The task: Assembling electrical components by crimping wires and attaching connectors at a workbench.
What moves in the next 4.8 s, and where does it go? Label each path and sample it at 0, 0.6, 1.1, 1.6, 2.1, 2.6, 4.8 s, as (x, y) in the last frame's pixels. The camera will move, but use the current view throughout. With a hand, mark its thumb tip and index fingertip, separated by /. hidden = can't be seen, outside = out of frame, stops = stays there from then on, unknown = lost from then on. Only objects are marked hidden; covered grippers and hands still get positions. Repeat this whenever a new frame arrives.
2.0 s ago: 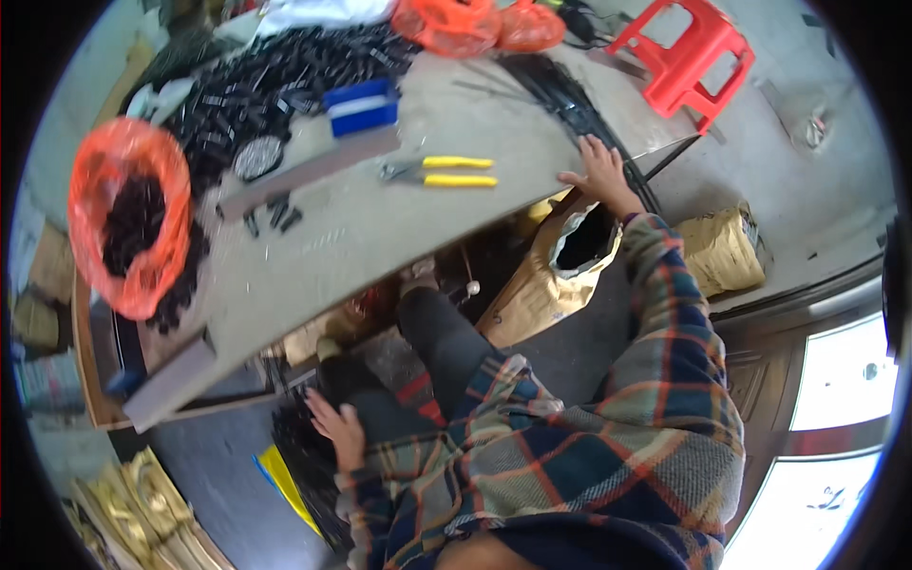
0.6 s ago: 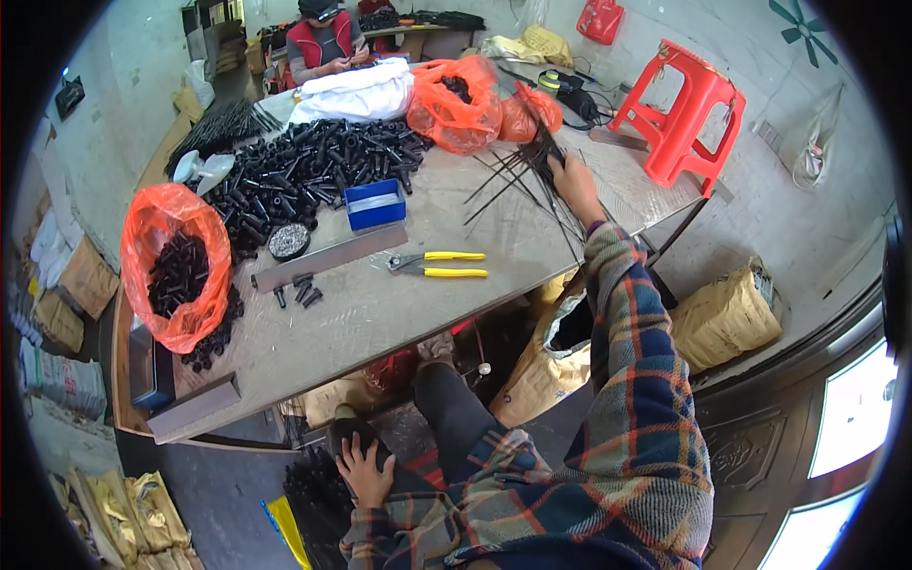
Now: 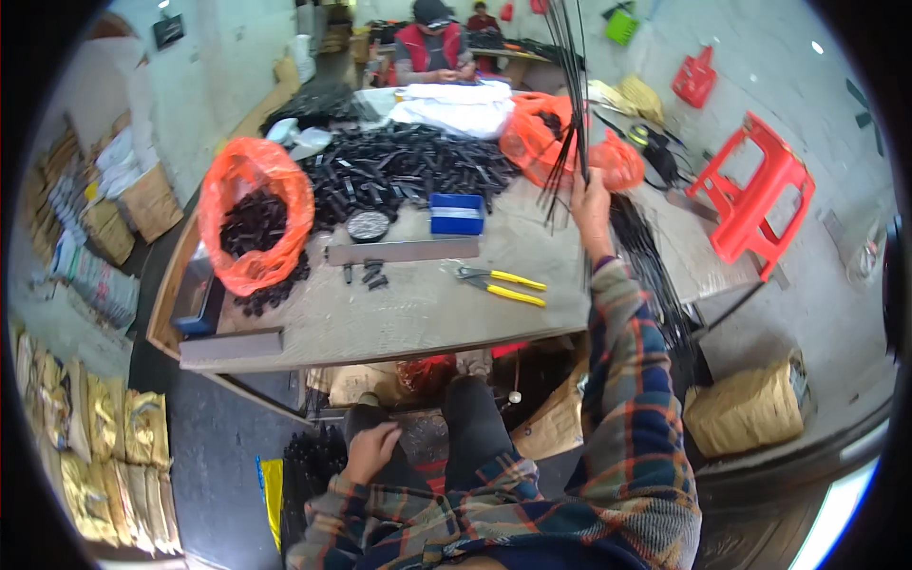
bundle of black umbrella ribs: (580, 121) (445, 253) (382, 239) (349, 248) (458, 282) (435, 257) (414, 309)
small bunch of black umbrella ribs: hidden hidden (528, 235) (611, 250) (596, 242) stops
left hand: (400, 437)/(393, 423) (448, 201)/(459, 208) (377, 197)/(392, 214) (343, 190)/(377, 197) (462, 240)/(476, 215) (451, 271)/(468, 238) (387, 211)/(398, 195)
right hand: (575, 174)/(583, 171) (465, 305)/(460, 282) (512, 230)/(496, 245) (611, 246)/(610, 244) (470, 297)/(452, 296) (471, 277)/(466, 289) (424, 367)/(410, 362)

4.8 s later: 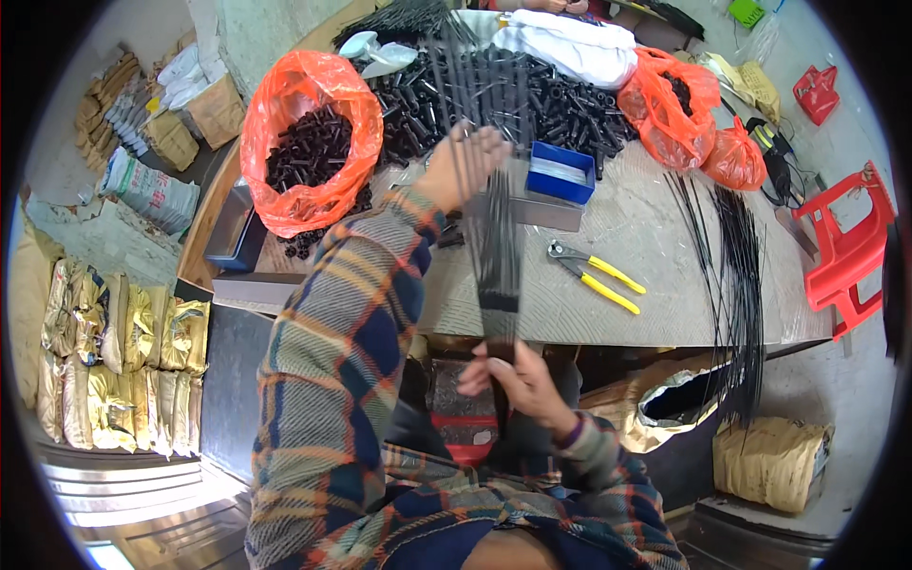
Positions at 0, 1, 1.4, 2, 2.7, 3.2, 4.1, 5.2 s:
bundle of black umbrella ribs: (497, 292) (484, 313) (483, 309) (475, 316) (476, 313) (480, 319) (479, 317) (478, 330)
left hand: (485, 155)/(502, 139) (473, 337)/(506, 286) (466, 321)/(502, 280) (457, 320)/(495, 278) (486, 342)/(498, 278) (475, 341)/(500, 279) (465, 324)/(495, 272) (484, 348)/(502, 282)
right hand: (492, 362)/(477, 350) (572, 171)/(568, 172) (576, 167)/(572, 169) (532, 196)/(526, 194) (531, 196)/(525, 194) (529, 193)/(526, 192) (520, 190)/(515, 182) (571, 171)/(571, 168)

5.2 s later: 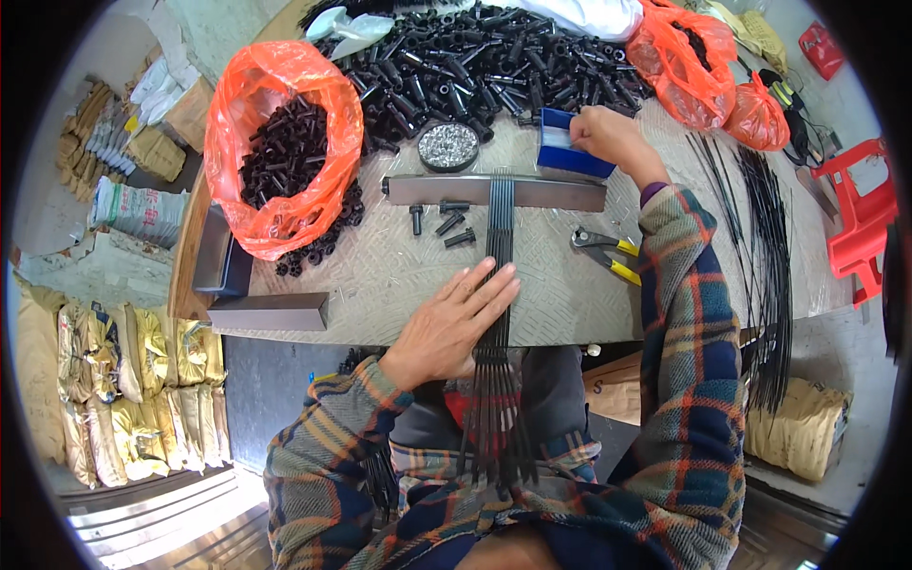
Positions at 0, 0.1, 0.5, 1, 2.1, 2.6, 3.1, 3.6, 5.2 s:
bundle of black umbrella ribs: (493, 339) (492, 338) (490, 342) (490, 346) (490, 343) (489, 336) (500, 319) (504, 316) (496, 382)
thin silver wire: hidden hidden hidden hidden hidden hidden hidden (605, 109) (552, 390)
left hand: (502, 356)/(515, 282) (504, 363)/(513, 286) (502, 361)/(509, 287) (498, 360)/(507, 289) (503, 364)/(512, 287) (482, 336)/(507, 285) (481, 322)/(513, 276) (516, 352)/(527, 280) (534, 404)/(556, 350)
right hand: (579, 137)/(579, 134) (583, 130)/(585, 132) (536, 175)/(530, 173) (548, 170)/(543, 172) (522, 170)/(518, 167) (543, 144)/(543, 141) (585, 121)/(583, 123) (603, 104)/(604, 102) (591, 401)/(555, 409)

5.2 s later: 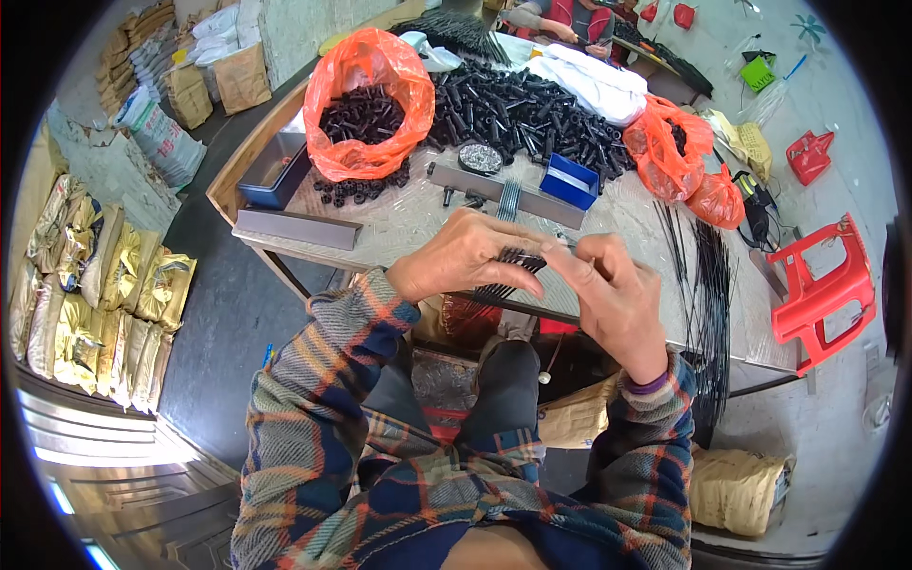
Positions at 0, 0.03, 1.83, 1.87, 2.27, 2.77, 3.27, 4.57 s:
bundle of black umbrella ribs: (506, 271) (505, 271) (521, 367) (520, 370) (507, 382) (456, 397) (448, 394) (440, 397)
thin silver wire: hidden hidden hidden hidden hidden (470, 319) (456, 358) (433, 320)
thin silver wire: hidden hidden hidden hidden hidden (472, 328) (455, 366) (441, 331)
left hand: (529, 296)/(550, 250) (527, 295)/(549, 249) (518, 355)/(535, 320) (518, 358)/(534, 324) (484, 373)/(462, 347) (450, 399)/(453, 391) (448, 372)/(437, 357) (446, 332)/(458, 342)
right hand: (573, 275)/(558, 248) (577, 277)/(558, 248) (598, 471)/(589, 463) (601, 477)/(594, 470) (702, 564)/(706, 553) (446, 448)/(434, 436) (442, 424)/(434, 418) (492, 175)/(490, 170)

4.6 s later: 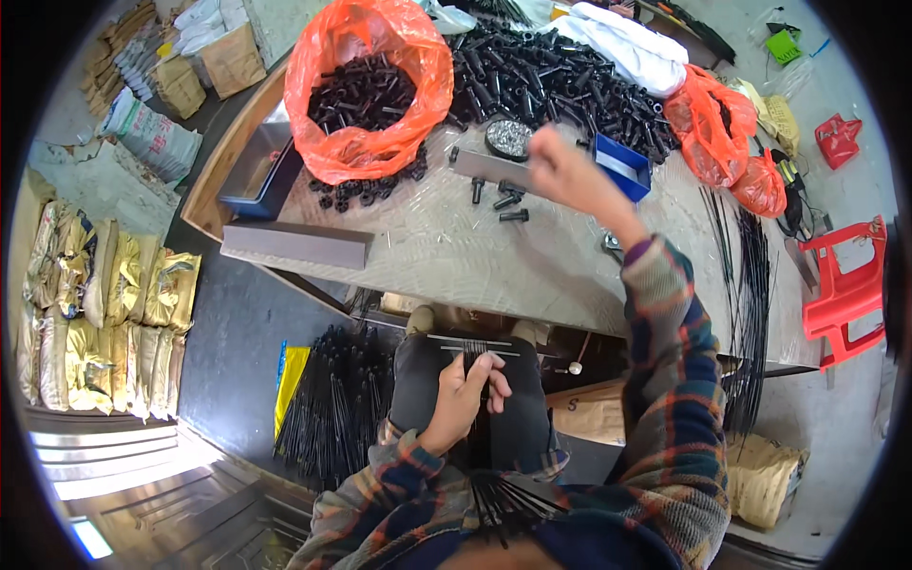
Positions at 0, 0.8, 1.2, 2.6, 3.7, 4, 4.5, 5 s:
bundle of black umbrella ribs: (480, 427) (502, 474) (502, 472) (507, 469) (507, 473) (510, 474) (506, 470) (503, 468)
thin silver wire: (470, 339) (521, 357) (534, 368) (529, 381) (514, 392) (510, 394) (506, 397) (521, 393)
thin silver wire: (479, 352) (527, 369) (540, 378) (531, 390) (513, 399) (509, 399) (505, 403) (520, 397)
short black plastic notched hub: hidden (586, 318) (555, 333) (504, 377) (489, 384) (486, 384) (479, 385) (500, 385)
long black plastic runner sleeve: hidden (600, 344) (588, 334) (584, 385) (531, 422) (534, 417) (533, 424) (533, 398)
left hand: (485, 355)/(498, 363) (505, 368)/(518, 370) (513, 380)/(521, 389) (508, 402)/(499, 376) (488, 409)/(481, 384) (485, 408)/(488, 383) (478, 407)/(479, 385) (496, 410)/(499, 380)
right hand: (536, 161)/(534, 155) (592, 322)/(597, 297) (563, 332)/(553, 306) (584, 361)/(563, 348) (496, 419)/(498, 404) (498, 420)/(499, 402) (495, 421)/(498, 409) (542, 390)/(546, 381)

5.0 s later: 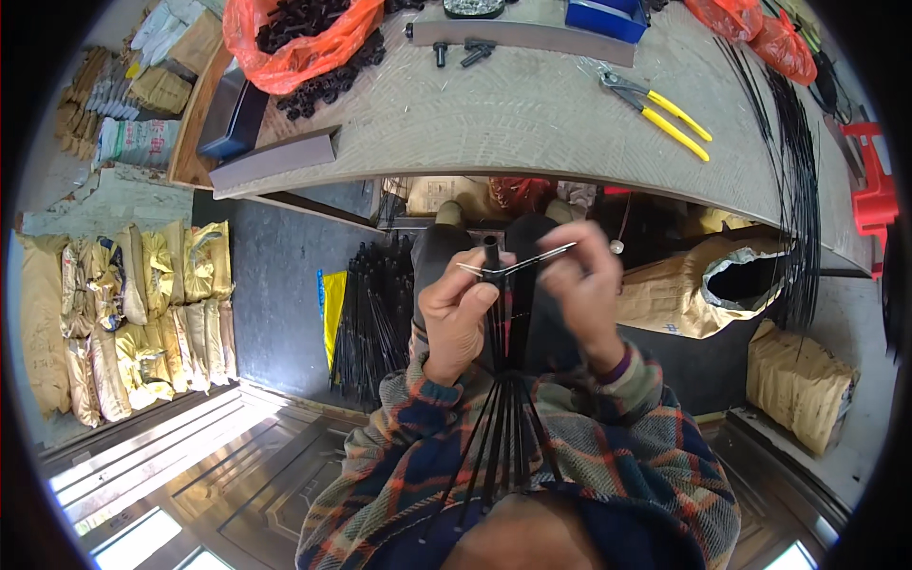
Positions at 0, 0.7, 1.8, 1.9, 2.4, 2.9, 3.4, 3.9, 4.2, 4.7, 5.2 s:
bundle of black umbrella ribs: (509, 359) (503, 363) (499, 370) (498, 369) (497, 374) (501, 372) (492, 372) (509, 380) (513, 380) (510, 374) (444, 307)
thin silver wire: (519, 264) (533, 266) (501, 253) (503, 255) (496, 253) (491, 255) (488, 256) (474, 268) (474, 267) (461, 262) (507, 271)
thin silver wire: (519, 269) (534, 272) (502, 259) (504, 261) (496, 260) (490, 262) (491, 262) (476, 273) (476, 272) (467, 266) (507, 277)
short black plastic notched hub: (492, 258) (510, 258) (488, 247) (485, 247) (486, 245) (489, 247) (463, 258) (432, 278) (434, 278) (430, 283) (457, 266)
long black plastic runner sleeve: (526, 265) (506, 203) (475, 207) (475, 206) (477, 203) (474, 210) (454, 220) (410, 240) (412, 239) (407, 242) (440, 227)
left hand: (491, 288)/(491, 253) (504, 283)/(497, 259) (489, 269)/(484, 235) (492, 272)/(486, 235) (485, 272)/(480, 237) (492, 273)/(480, 237) (457, 283)/(463, 246) (424, 297)/(440, 257) (430, 303)/(451, 262) (428, 301)/(434, 244) (459, 330)/(410, 242)
right hand: (543, 258)/(548, 246) (501, 241)/(470, 193) (487, 229)/(441, 182) (486, 231)/(446, 188) (475, 233)/(469, 194) (465, 231)/(478, 191) (480, 275)/(534, 189) (465, 303)/(460, 297) (468, 296)/(457, 286) (460, 299)/(447, 295) (458, 293)/(467, 279)

